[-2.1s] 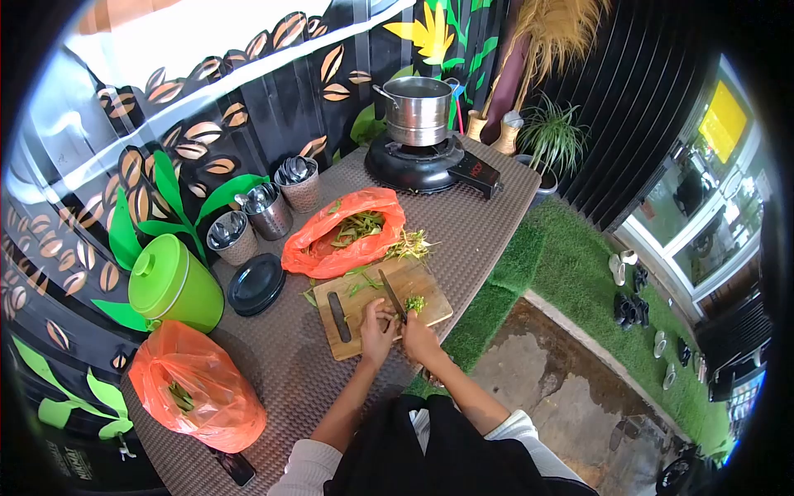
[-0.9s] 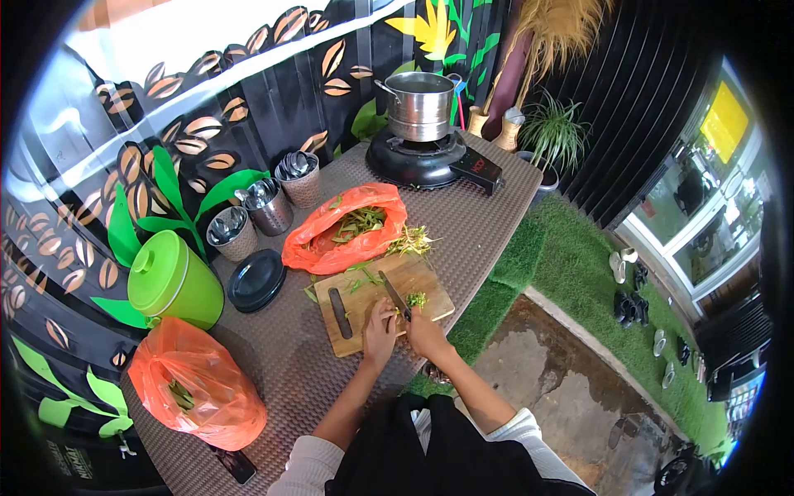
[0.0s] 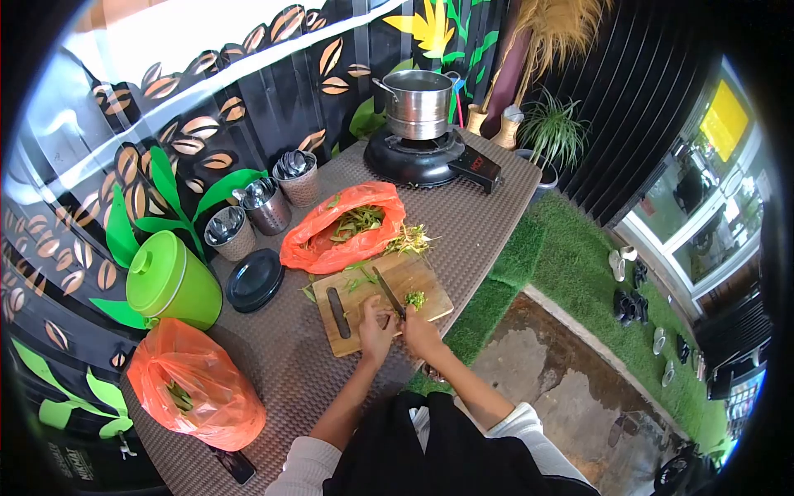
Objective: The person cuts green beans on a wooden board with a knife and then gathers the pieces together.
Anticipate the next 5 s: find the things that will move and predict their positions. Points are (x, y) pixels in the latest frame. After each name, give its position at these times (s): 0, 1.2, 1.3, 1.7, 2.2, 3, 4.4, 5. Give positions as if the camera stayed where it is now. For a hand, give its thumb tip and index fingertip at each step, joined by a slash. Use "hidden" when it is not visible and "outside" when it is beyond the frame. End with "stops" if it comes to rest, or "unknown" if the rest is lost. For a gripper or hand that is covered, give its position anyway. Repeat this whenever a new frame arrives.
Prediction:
small bunch of green beans: (368, 274) (368, 274) (368, 274) (363, 276) (377, 316) (386, 318) stops
left hand: (393, 312)/(378, 293) (383, 296)/(379, 293) (374, 284)/(370, 284) (369, 272)/(363, 269) (387, 316)/(375, 309) (395, 313)/(394, 309) stops

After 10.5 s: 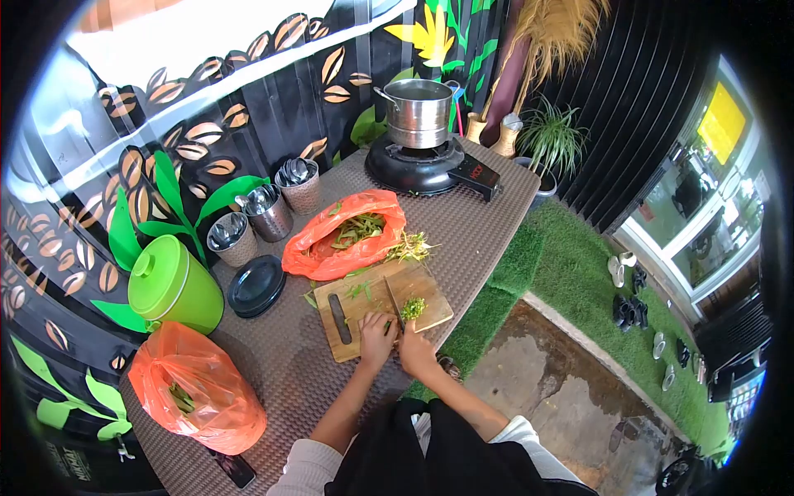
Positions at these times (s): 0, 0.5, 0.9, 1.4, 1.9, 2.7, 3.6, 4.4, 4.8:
left hand: (396, 320)/(393, 317) (395, 321)/(392, 317) (395, 317)/(394, 314) (396, 319)/(395, 316) (393, 318)/(391, 317) (392, 320)/(388, 313) (388, 321)/(382, 320) (359, 289)/(354, 281) (368, 296)/(363, 293)

